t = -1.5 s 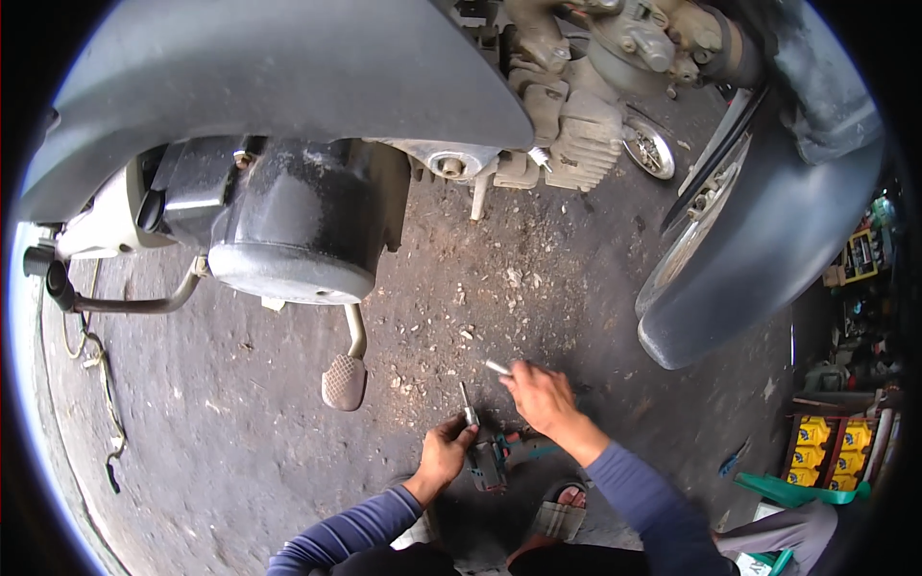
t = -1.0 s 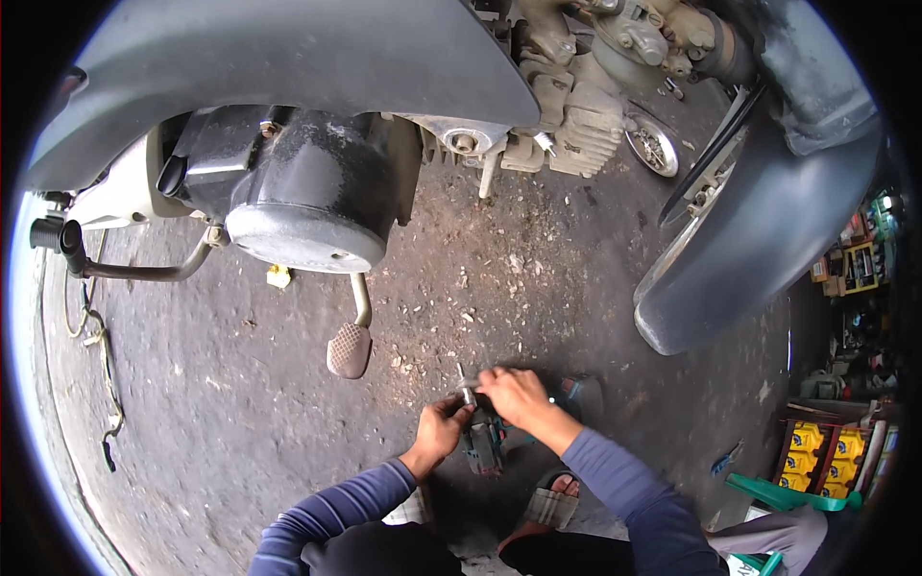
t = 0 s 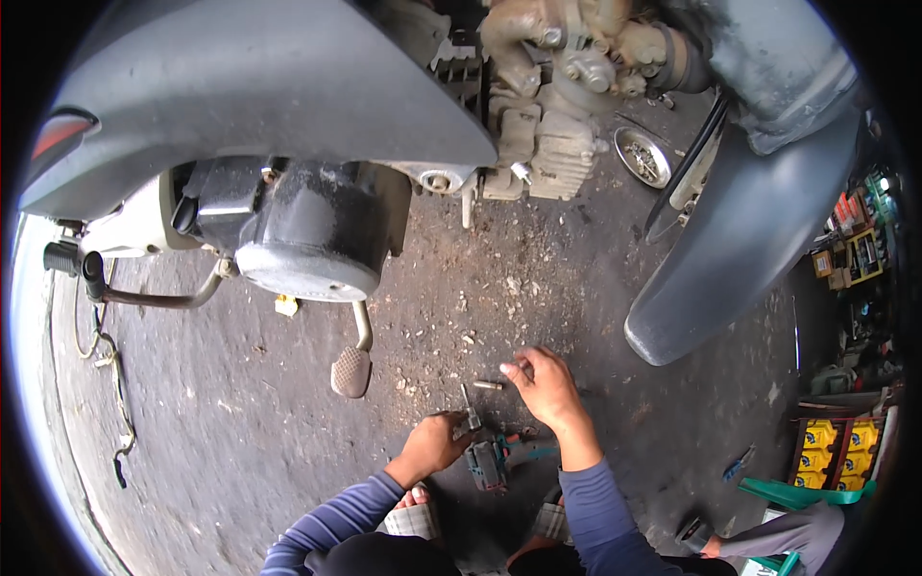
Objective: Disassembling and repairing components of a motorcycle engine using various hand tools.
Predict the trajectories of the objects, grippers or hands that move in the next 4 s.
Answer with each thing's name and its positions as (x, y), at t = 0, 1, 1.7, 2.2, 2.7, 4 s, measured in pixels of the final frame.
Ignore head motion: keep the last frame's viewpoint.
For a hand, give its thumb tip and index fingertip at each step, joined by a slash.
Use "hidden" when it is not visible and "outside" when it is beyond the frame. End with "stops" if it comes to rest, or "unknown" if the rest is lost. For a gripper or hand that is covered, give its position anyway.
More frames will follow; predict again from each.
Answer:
teal cordless impact driver: (490, 461) (490, 461) (490, 461) (490, 461) (490, 453) (627, 500)
slim steel driver socket bit: (465, 396) (465, 396) hidden hidden (466, 398) (608, 452)
bent metal bracket: (468, 204) (446, 199) (463, 257) (484, 276) (312, 355) (304, 354)
left hand: (468, 429)/(467, 413) (452, 216)/(458, 205) (413, 236)/(400, 181) (488, 376)/(498, 348) (380, 438)/(386, 430) (337, 397)/(335, 386)
right hand: (504, 370)/(515, 366) (463, 190)/(440, 182) (469, 256)/(467, 250) (470, 334)/(463, 336) (523, 468)/(511, 434) (611, 526)/(620, 497)

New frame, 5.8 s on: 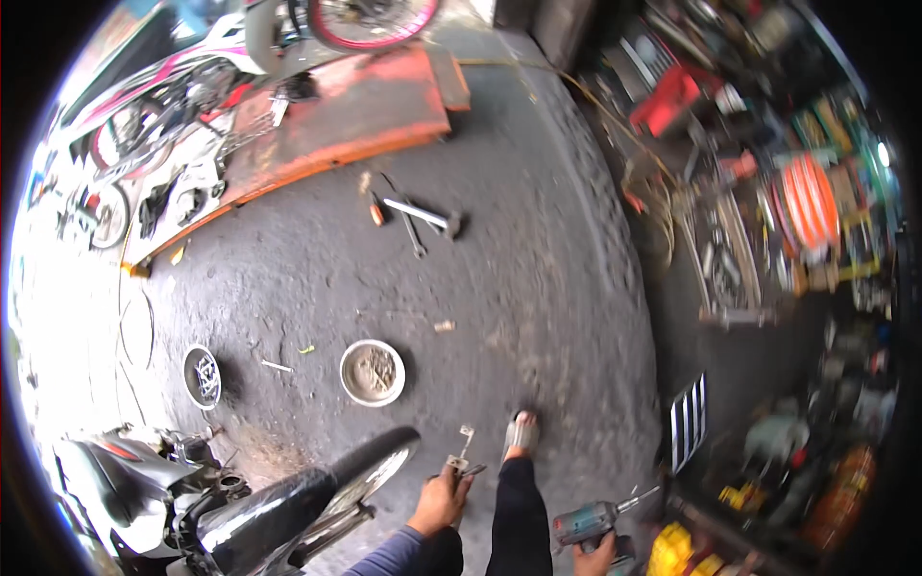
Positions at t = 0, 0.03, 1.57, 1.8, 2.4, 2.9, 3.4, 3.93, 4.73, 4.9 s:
teal cordless impact driver: (585, 524) (590, 512) (308, 152) (312, 156) (329, 156) (337, 153) (295, 182) (189, 314) (212, 348) (211, 339)
slim steel driver socket bit: (644, 495) (650, 480) (321, 116) (321, 114) (318, 123) (321, 131) (282, 160) (246, 336) (352, 363) (372, 367)
bent metal bracket: (458, 459) (457, 443) (281, 142) (281, 142) (281, 142) (281, 142) (281, 142) hidden hidden hidden
left hand: (470, 486)/(461, 480) (471, 466)/(461, 459) (264, 168)/(261, 167) (278, 164)/(280, 167) (287, 171)/(290, 172) (294, 166)/(297, 170) (240, 196)/(247, 193) (245, 337)/(239, 323) (253, 323)/(262, 318) (365, 359)/(365, 360)
right hand: (570, 547)/(591, 533) (587, 530)/(604, 517) (319, 158)/(318, 137) (319, 160)/(321, 140) (328, 171)/(327, 151) (331, 178)/(328, 158) (304, 172)/(289, 170) (204, 278)/(213, 296) (222, 306)/(215, 321) (223, 304)/(212, 316)

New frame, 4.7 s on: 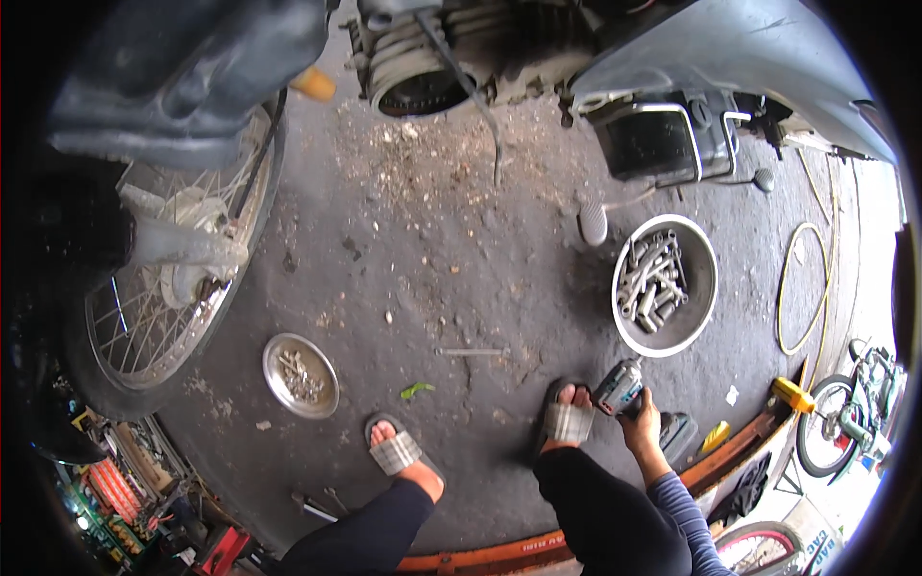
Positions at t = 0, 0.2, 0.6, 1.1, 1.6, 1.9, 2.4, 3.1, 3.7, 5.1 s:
teal cordless impact driver: (622, 389) (639, 380) (651, 387) (651, 387) (624, 373) (626, 374) (656, 371) hidden hidden hidden
slim steel driver socket bit: (273, 450) (265, 432) hidden hidden hidden hidden hidden hidden hidden hidden
left hand: outside (280, 436)/(280, 435) (320, 388)/(311, 383) (656, 330)/(659, 308) (620, 291)/(613, 280) (623, 269)/(618, 259) (637, 265)/(638, 256) (337, 521)/(339, 519) outside (90, 465)/(89, 459)
right hand: (620, 417)/(643, 386) (632, 402)/(658, 376) (653, 382)/(664, 384) (699, 390)/(700, 323) (616, 397)/(646, 370) (624, 392)/(647, 372) (634, 384)/(647, 361) (519, 393)/(501, 376) (261, 451)/(254, 440) (82, 443)/(83, 440)

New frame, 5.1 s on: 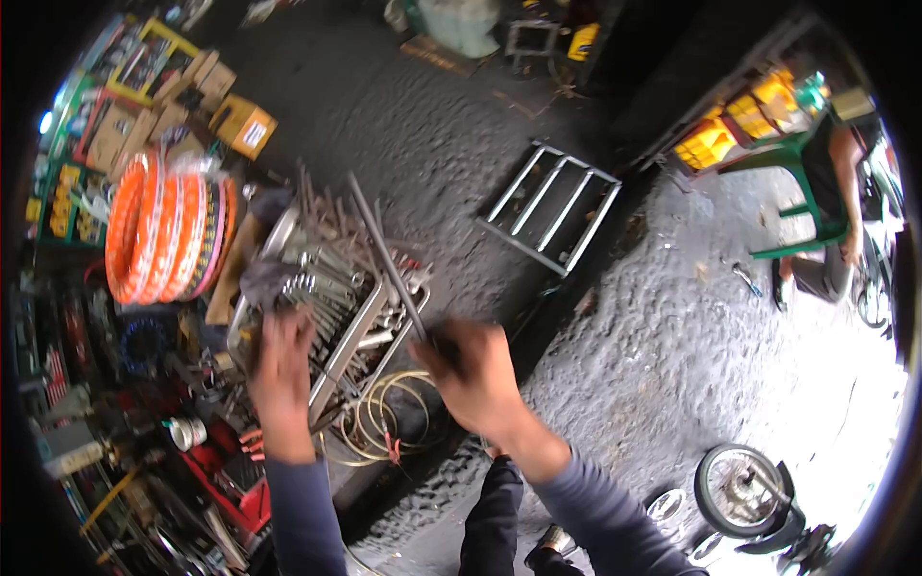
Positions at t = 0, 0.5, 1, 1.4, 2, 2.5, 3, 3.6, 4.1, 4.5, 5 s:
dark T-handle socket wrench: hidden hidden outside outside (705, 562) (690, 525) (725, 531) (731, 529) (733, 533) (730, 522) (732, 537)
steel T-handle socket wrench: (393, 269) (667, 562) outside outside (716, 565) (711, 542) stops
left hand: (277, 333)/(292, 313) (619, 533)/(609, 543) outside outside (705, 568)/(696, 565) (681, 542)/(675, 541) (735, 522)/(735, 519) (743, 520)/(745, 516) (721, 548)/(715, 545) (721, 544)/(714, 543) (727, 543)/(723, 546)
right hand: (430, 349)/(441, 345) (629, 564)/(613, 570) outside outside outside (677, 543)/(673, 535) (704, 551)/(711, 543) (716, 545)/(719, 537) (721, 545)/(724, 539) (696, 553)/(705, 541) (713, 554)/(708, 551)

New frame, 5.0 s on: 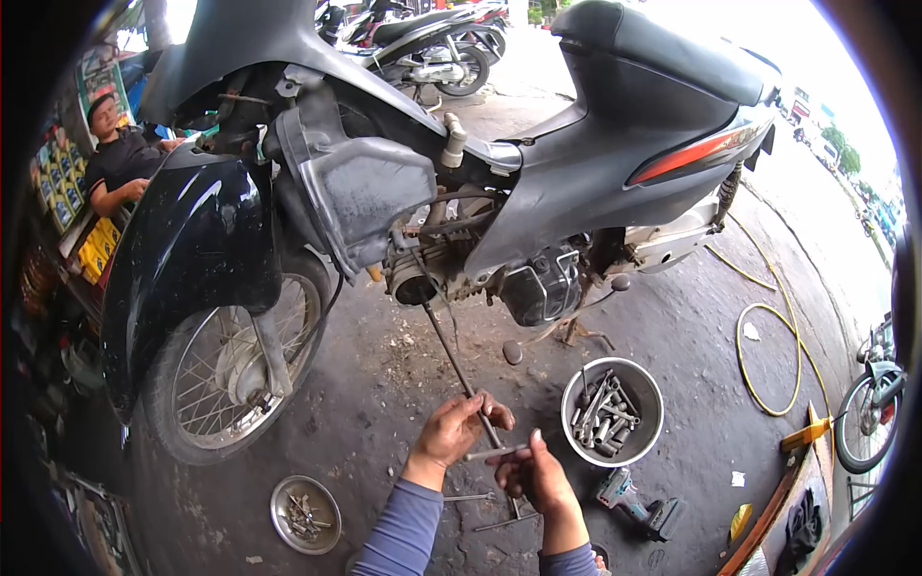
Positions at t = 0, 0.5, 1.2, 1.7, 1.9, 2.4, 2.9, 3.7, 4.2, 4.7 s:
dark T-handle socket wrench: (462, 377) (454, 374) (436, 378) (430, 376) (423, 376) (427, 371) (433, 375) (425, 389) (441, 382) (442, 381)
left hand: (477, 397)/(490, 409) (451, 346)/(457, 366) (428, 331)/(437, 354) (447, 426)/(461, 428) (428, 434)/(458, 429) (441, 427)/(457, 427) (442, 430)/(460, 429) (438, 352)/(441, 366) (450, 352)/(454, 374) (448, 344)/(450, 364)
right hand: (523, 440)/(496, 460) (473, 473)/(509, 432) (468, 440)/(450, 440) (445, 435)/(441, 420) (428, 452)/(438, 423) (439, 444)/(443, 415) (439, 436)/(478, 395) (432, 500)/(407, 510) (427, 524)/(443, 513) (508, 431)/(495, 455)

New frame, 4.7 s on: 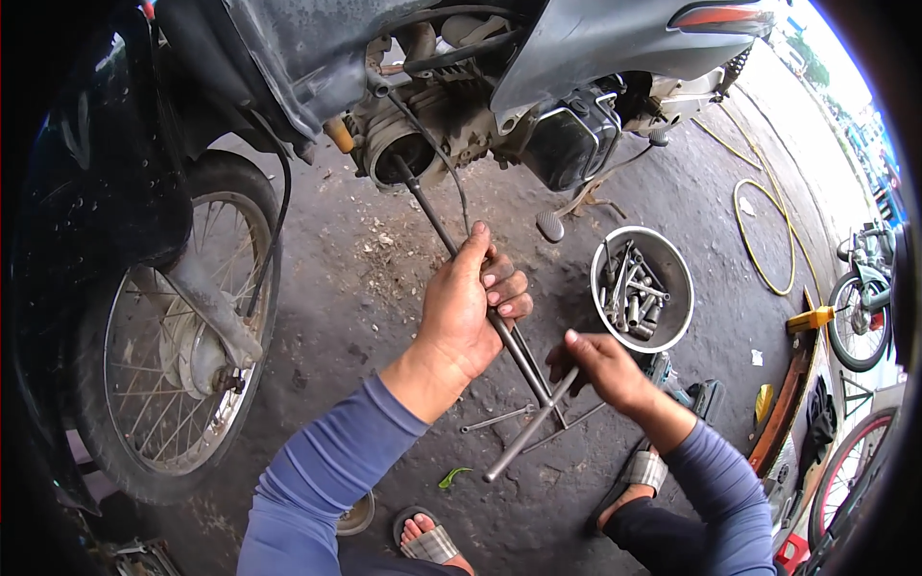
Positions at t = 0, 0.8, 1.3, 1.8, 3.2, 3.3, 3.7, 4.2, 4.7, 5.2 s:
dark T-handle socket wrench: (473, 281) (453, 299) (457, 289) (464, 287) (485, 367) (492, 373) (499, 366) (501, 296) (505, 312) (479, 265)
small steel dish of bolts: (356, 511) (356, 511) (356, 511) (356, 511) (356, 511) (356, 511) (356, 511) (313, 438) (321, 437) (320, 416)
left hand: (478, 226)/(490, 253) (381, 215)/(386, 204) (403, 203)/(397, 179) (401, 190)/(406, 165) (366, 329)/(366, 325) (353, 358)/(353, 355) (328, 536)/(326, 539) (334, 473)/(318, 470) (331, 465)/(319, 467) (439, 307)/(440, 290)
right hand: (567, 333)/(549, 366) (481, 358)/(476, 367) (486, 336)/(479, 363) (504, 331)/(485, 349) (538, 401)/(553, 398) (543, 405)/(558, 401) (538, 404)/(552, 411) (532, 347)/(530, 369) (537, 356)/(535, 376) (512, 290)/(515, 329)

